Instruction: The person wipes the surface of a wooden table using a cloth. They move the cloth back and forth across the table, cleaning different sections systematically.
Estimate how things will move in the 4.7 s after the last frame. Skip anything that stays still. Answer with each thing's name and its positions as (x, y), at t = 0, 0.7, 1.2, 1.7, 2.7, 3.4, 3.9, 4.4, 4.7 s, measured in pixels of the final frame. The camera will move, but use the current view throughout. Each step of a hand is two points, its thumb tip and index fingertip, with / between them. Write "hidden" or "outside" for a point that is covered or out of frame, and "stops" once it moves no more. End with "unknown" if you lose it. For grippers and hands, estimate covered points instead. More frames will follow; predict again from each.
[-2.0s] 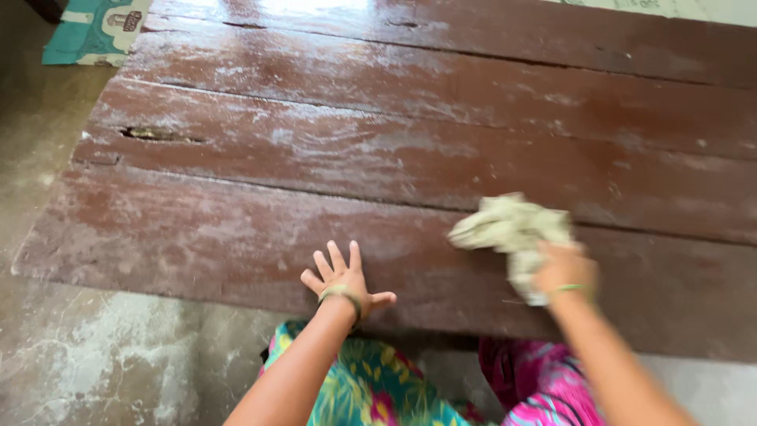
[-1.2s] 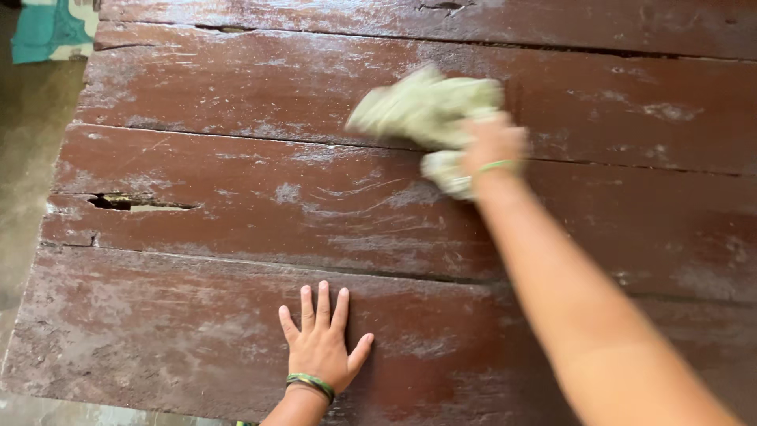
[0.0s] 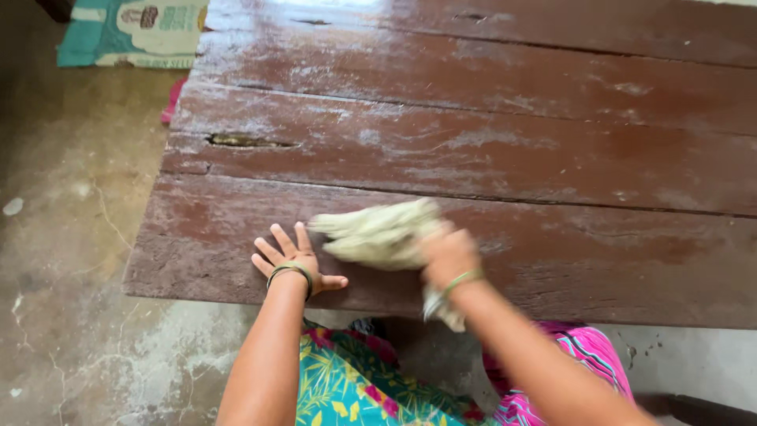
pale beige cleaning cloth: (388, 239) (399, 214) (315, 245) (373, 171) (550, 202) (435, 144) (422, 162) (450, 224) (407, 225)
right hand: (432, 248)/(441, 247) (438, 230)/(431, 220) (373, 264)/(362, 257) (382, 216)/(377, 197) (539, 238)/(546, 233) (404, 165)/(422, 157) (411, 177)/(408, 168) (458, 252)/(449, 239) (388, 252)/(397, 253)

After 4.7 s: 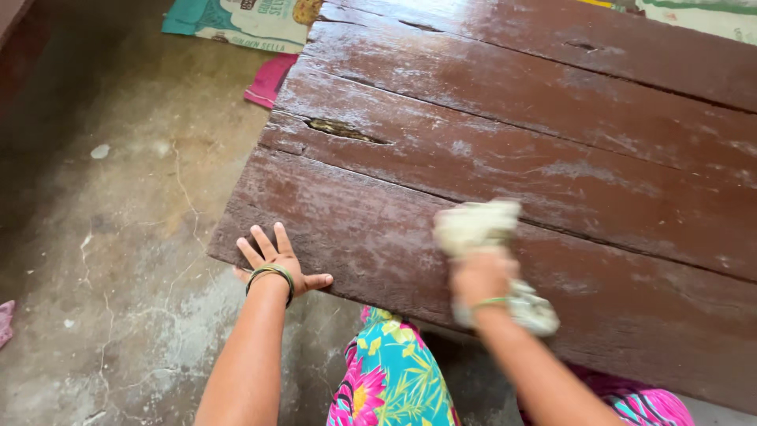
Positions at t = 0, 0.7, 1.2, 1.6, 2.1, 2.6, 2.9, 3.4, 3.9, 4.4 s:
pale beige cleaning cloth: (485, 240) (305, 186) (571, 200) (540, 267) (663, 292) (509, 226) (701, 223) (665, 239) (482, 194) (505, 189)
left hand: (331, 281)/(275, 222) (332, 288)/(277, 225) (335, 286)/(275, 222) (398, 246)/(353, 219) (546, 263)/(533, 230) (539, 266)/(525, 228) (547, 262)/(529, 226) stops
right hand: (459, 264)/(468, 267) (318, 205)/(311, 198) (537, 207)/(550, 204) (563, 293)/(546, 263) (675, 303)/(673, 294) (553, 245)/(554, 225) (685, 229)/(752, 227) (675, 253)/(688, 232) (518, 192)/(513, 177) (552, 220)/(540, 200)

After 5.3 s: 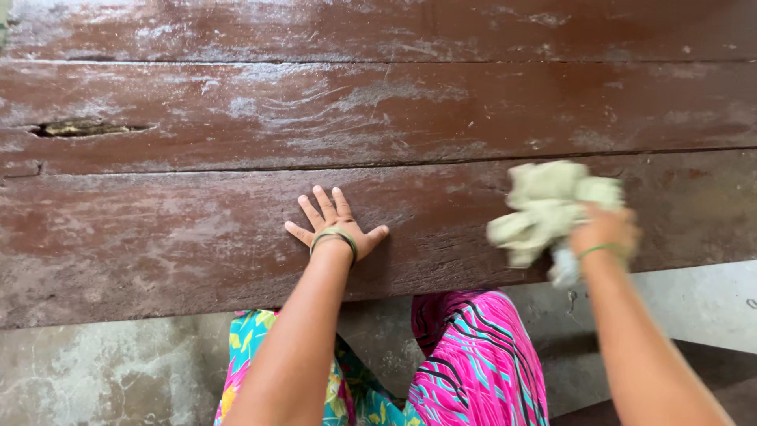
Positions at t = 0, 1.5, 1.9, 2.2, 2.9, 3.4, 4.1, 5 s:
pale beige cleaning cloth: (551, 212) (501, 121) (466, 125) (423, 156) (338, 114) (371, 216) (390, 236) (710, 189)
left hand: (385, 233)/(335, 191) (390, 259)/(332, 192) unknown
right hand: (566, 225)/(572, 209) (510, 143)/(521, 141) (461, 158)/(466, 150) (455, 160)/(451, 154) (351, 134)/(354, 108) (408, 255)/(397, 230) (428, 256)/(432, 249) (653, 187)/(660, 181)

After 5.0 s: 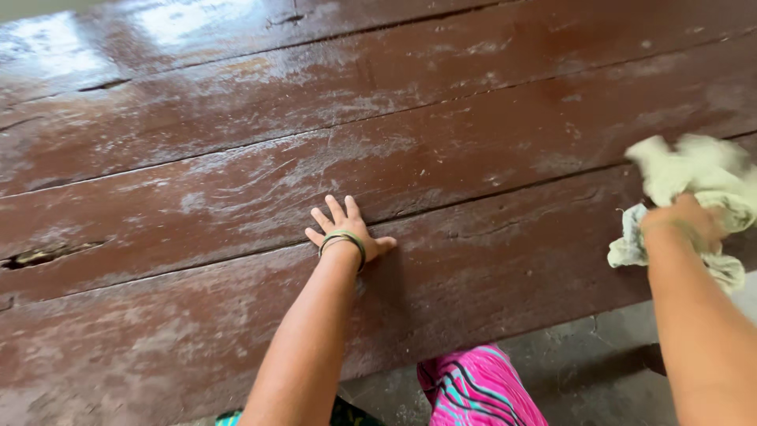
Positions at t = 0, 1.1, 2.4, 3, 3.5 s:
pale beige cleaning cloth: (695, 194) (286, 149) (300, 308) (102, 299) (283, 275)
left hand: (394, 245)/(346, 197) (405, 244)/(342, 195) (342, 337)/(307, 291) (162, 296)/(114, 298) (262, 302)/(246, 296)
right hand: (632, 200)/(639, 191) (327, 143)/(311, 142) (372, 300)/(353, 274) (393, 271)/(404, 243) (396, 268)/(406, 240)

